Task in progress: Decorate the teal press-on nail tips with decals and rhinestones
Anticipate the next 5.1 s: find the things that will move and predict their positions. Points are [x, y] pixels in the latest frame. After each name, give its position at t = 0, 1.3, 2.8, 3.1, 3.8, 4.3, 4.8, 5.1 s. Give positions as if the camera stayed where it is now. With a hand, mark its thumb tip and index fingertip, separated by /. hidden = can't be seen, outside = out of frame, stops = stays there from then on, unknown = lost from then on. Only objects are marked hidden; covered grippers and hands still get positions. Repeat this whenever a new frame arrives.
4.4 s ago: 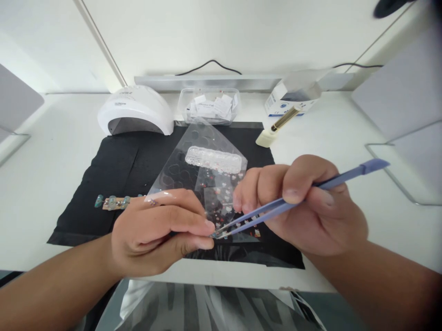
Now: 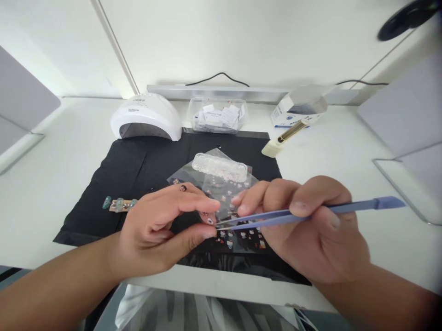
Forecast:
purple tweezers: [304, 213] [313, 219] [304, 217] stops
left hand: [206, 231]/[226, 207] [211, 233]/[232, 212] [204, 223]/[221, 207] [204, 225]/[218, 208] [206, 225]/[215, 210] [207, 227]/[216, 212] [207, 228]/[218, 213] [208, 228]/[222, 213]
right hand: [329, 203]/[313, 226] [341, 212]/[318, 238] [326, 207]/[315, 227] [320, 217]/[300, 224] [327, 218]/[292, 225] [321, 220]/[292, 223] stops

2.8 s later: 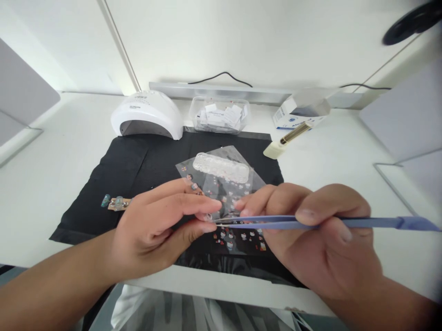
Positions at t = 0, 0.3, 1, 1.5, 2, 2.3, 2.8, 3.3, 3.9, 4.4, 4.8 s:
purple tweezers: [314, 222] [315, 227] [316, 226] [315, 225] [316, 225] [315, 224] [314, 225] [315, 224] [314, 205] [310, 211] [301, 207]
clear nail decal sheet: [222, 184] [224, 185] [224, 184] [223, 184] [223, 185] [222, 182] [226, 179] [221, 187] [229, 218] stops
small white nail decal: hidden hidden hidden hidden hidden hidden [213, 224] [218, 236] [228, 227] [219, 226] [215, 224]
left hand: [207, 225]/[225, 209] [207, 227]/[222, 210] [209, 226]/[218, 212] [209, 228]/[219, 214] [209, 230]/[222, 215] [210, 230]/[226, 215] [205, 231]/[225, 219] [197, 229]/[228, 213] [206, 229]/[229, 203] [208, 227]/[206, 231] [213, 221]/[200, 235]
right hand: [338, 212]/[327, 233] [331, 222]/[311, 229] [339, 224]/[303, 230] [332, 226]/[303, 228] [334, 226]/[307, 233] [333, 224]/[304, 231] [326, 227]/[304, 227] [323, 224]/[308, 227] [332, 196]/[315, 200] [316, 204]/[299, 209] [316, 200]/[298, 207]

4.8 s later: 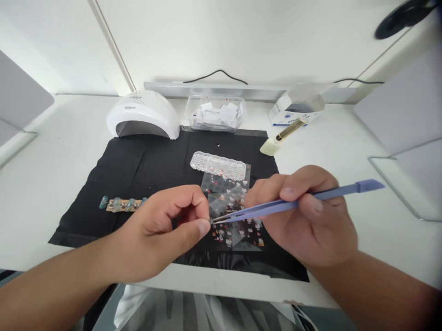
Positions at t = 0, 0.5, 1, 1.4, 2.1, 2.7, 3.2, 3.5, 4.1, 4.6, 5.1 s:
purple tweezers: [294, 202] [295, 195] [293, 193] [296, 193] [281, 180] [182, 195] [124, 157] [126, 159] [136, 162] stops
cardboard strip with teal nail tips: [128, 205] [128, 205] [128, 205] [128, 205] [128, 205] [128, 205] [128, 205] [107, 198] [116, 199] stops
small white nail decal: [211, 222] [213, 213] [213, 209] [215, 210] [211, 189] [134, 207] [108, 193] [112, 197] [123, 202] stops
left hand: [210, 219]/[197, 233] [202, 214]/[210, 211] [199, 214]/[212, 208] [203, 217]/[215, 212] outside/[59, 163] [93, 201]/[109, 187] [105, 224]/[104, 200] [111, 215]/[103, 202] [117, 212]/[110, 204] [118, 210]/[114, 204] [117, 211]/[112, 207]
right hand: [308, 194]/[290, 202] [313, 181]/[301, 192] [311, 179]/[299, 190] [312, 178]/[304, 186] [285, 172]/[281, 172] [174, 189]/[171, 188] [118, 157]/[122, 160] [121, 162]/[121, 165] [131, 167]/[125, 170] [134, 166]/[127, 169] [135, 166]/[128, 169]

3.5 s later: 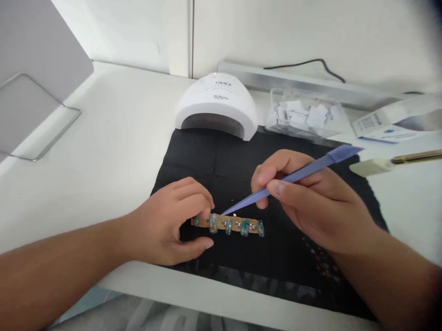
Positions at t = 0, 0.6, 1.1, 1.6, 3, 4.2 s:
purple tweezers: [287, 181] [269, 179] [268, 177] [268, 176] [281, 166] [291, 163]
left hand: [210, 237]/[206, 223] [212, 232]/[209, 224] [212, 230]/[213, 224] [213, 231]/[211, 228] [214, 230]/[211, 227] [200, 207]/[202, 198]
right hand: [268, 182]/[267, 186] [249, 181]/[246, 186] [250, 180]/[248, 186] [250, 180]/[249, 185] [271, 159]/[269, 162] [292, 156]/[280, 162]

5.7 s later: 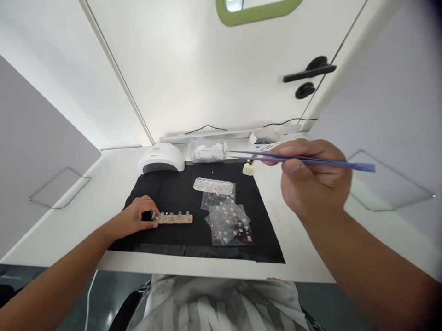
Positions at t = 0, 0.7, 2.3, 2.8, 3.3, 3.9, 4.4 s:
purple tweezers: [300, 159] [250, 175] [254, 170] [216, 155] [217, 160] [214, 165] [213, 166]
cardboard strip with teal nail tips: [173, 218] [195, 221] [198, 224] stops
clear rhinestone compartment box: [213, 186] [213, 186] [207, 178] [204, 172] [204, 172] [200, 170] [201, 170]
left hand: [159, 223]/[158, 218] [181, 226]/[180, 221] [195, 187]/[196, 185] [195, 183]/[196, 180] stops
right hand: [283, 160]/[287, 154] [244, 177]/[241, 173] [269, 181]/[263, 175] [216, 156]/[212, 152] [218, 156]/[216, 159] [213, 163]/[211, 167] [210, 165]/[211, 169]

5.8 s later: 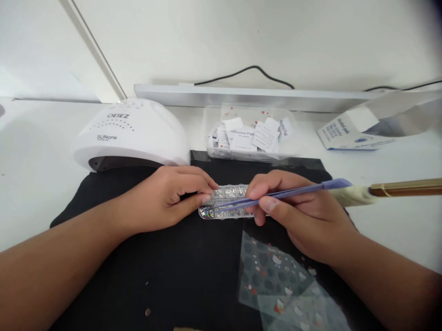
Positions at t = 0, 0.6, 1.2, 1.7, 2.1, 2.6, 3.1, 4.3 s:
purple tweezers: [276, 196] [280, 204] [280, 206] [279, 206] [281, 206] [279, 205] [279, 203] [288, 192]
left hand: [209, 194]/[214, 199] [208, 193]/[214, 197] [208, 194]/[214, 196] [208, 195]/[213, 197] [208, 195]/[213, 197] [208, 195]/[213, 197] [208, 195]/[214, 196] [214, 217]/[216, 204]
right hand: [258, 197]/[253, 199] [258, 204]/[252, 211] [251, 207]/[248, 214] [252, 207]/[247, 212] [254, 207]/[249, 212] [252, 206]/[248, 213] [253, 205]/[248, 210] [289, 189]/[280, 188]

